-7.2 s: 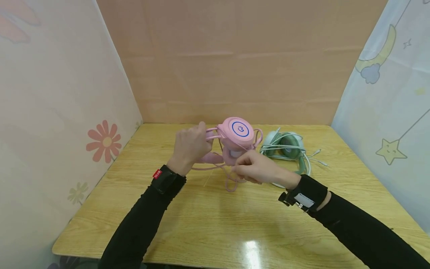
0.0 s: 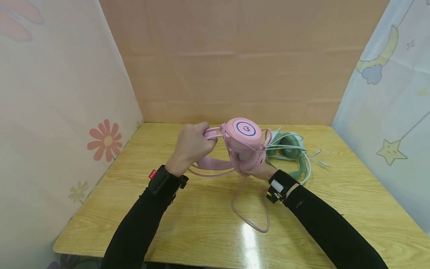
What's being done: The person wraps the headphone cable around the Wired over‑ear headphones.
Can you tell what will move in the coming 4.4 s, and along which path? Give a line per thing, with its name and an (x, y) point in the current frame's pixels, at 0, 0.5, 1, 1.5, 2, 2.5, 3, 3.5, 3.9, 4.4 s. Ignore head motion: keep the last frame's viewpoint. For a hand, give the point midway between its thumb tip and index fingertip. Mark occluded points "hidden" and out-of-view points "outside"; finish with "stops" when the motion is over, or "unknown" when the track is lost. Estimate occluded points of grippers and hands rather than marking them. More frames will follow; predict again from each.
pink wired over-ear headphones: (236, 149) (234, 146) (232, 144) (230, 141) (223, 137) (222, 141) (225, 143) (229, 145) (231, 144) (235, 146)
left hand: (210, 139) (208, 138) (206, 136) (205, 134) (199, 133) (199, 135) (202, 137) (206, 137) (207, 138) (213, 141)

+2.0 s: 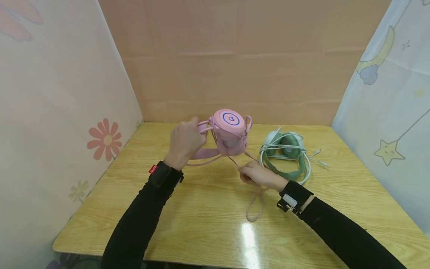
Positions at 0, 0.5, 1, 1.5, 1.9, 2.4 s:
pink wired over-ear headphones: (224, 137) (223, 141) (227, 143) (230, 145) (232, 144) (236, 146)
left hand: (200, 133) (200, 135) (203, 136) (207, 137) (209, 138) (214, 141)

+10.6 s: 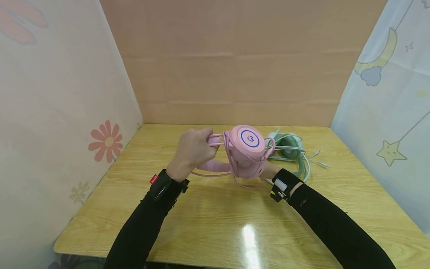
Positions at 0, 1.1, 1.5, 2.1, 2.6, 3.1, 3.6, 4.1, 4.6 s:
pink wired over-ear headphones: hidden (235, 153) (232, 151) (231, 151) (229, 146) (231, 149) stops

